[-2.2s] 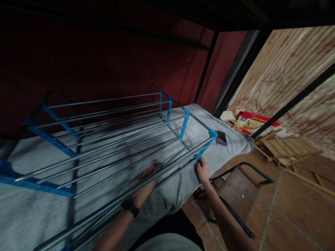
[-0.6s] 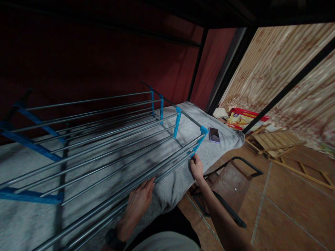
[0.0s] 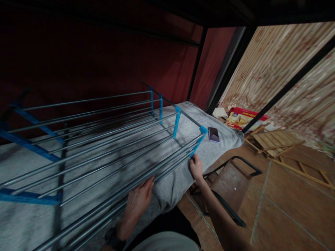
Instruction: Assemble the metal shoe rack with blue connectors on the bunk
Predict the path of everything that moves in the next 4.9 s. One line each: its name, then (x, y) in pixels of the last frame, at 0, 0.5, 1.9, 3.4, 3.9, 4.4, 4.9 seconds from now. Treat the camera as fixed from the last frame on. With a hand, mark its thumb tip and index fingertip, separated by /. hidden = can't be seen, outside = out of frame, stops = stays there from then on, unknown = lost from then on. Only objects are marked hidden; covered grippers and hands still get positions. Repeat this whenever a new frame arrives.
metal shoe rack with blue connectors: (117, 145) (118, 147) (129, 153) (124, 155) (122, 155) (126, 154) (126, 154)
right hand: (192, 161)/(190, 153) (192, 161)/(191, 153) (77, 250)/outside (85, 250)/(78, 250) outside outside outside

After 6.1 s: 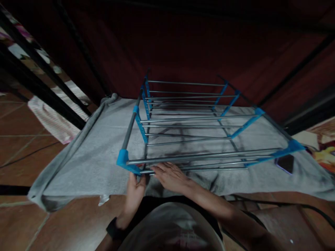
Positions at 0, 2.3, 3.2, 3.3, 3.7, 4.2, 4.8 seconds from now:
left hand: (146, 173)/(143, 165) (140, 171)/(139, 164) (141, 174)/(140, 169) (141, 174)/(140, 170) (141, 174)/(139, 171) (141, 172)/(141, 169) (141, 171)/(141, 166)
right hand: (155, 176)/(151, 170) (141, 172)/(140, 169) (139, 173)/(138, 171) (140, 174)/(140, 173) (139, 174)/(141, 172) (139, 174)/(139, 170) (140, 173)/(136, 170)

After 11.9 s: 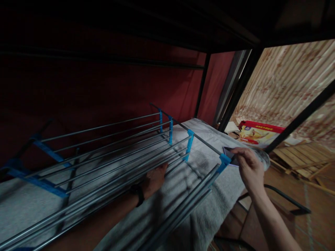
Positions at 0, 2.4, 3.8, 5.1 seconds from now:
left hand: (160, 173)/(166, 165) (166, 177)/(169, 166) (178, 155)/(179, 154) (177, 162)/(181, 161)
right hand: (237, 155)/(230, 154) (189, 136)/(189, 137) stops

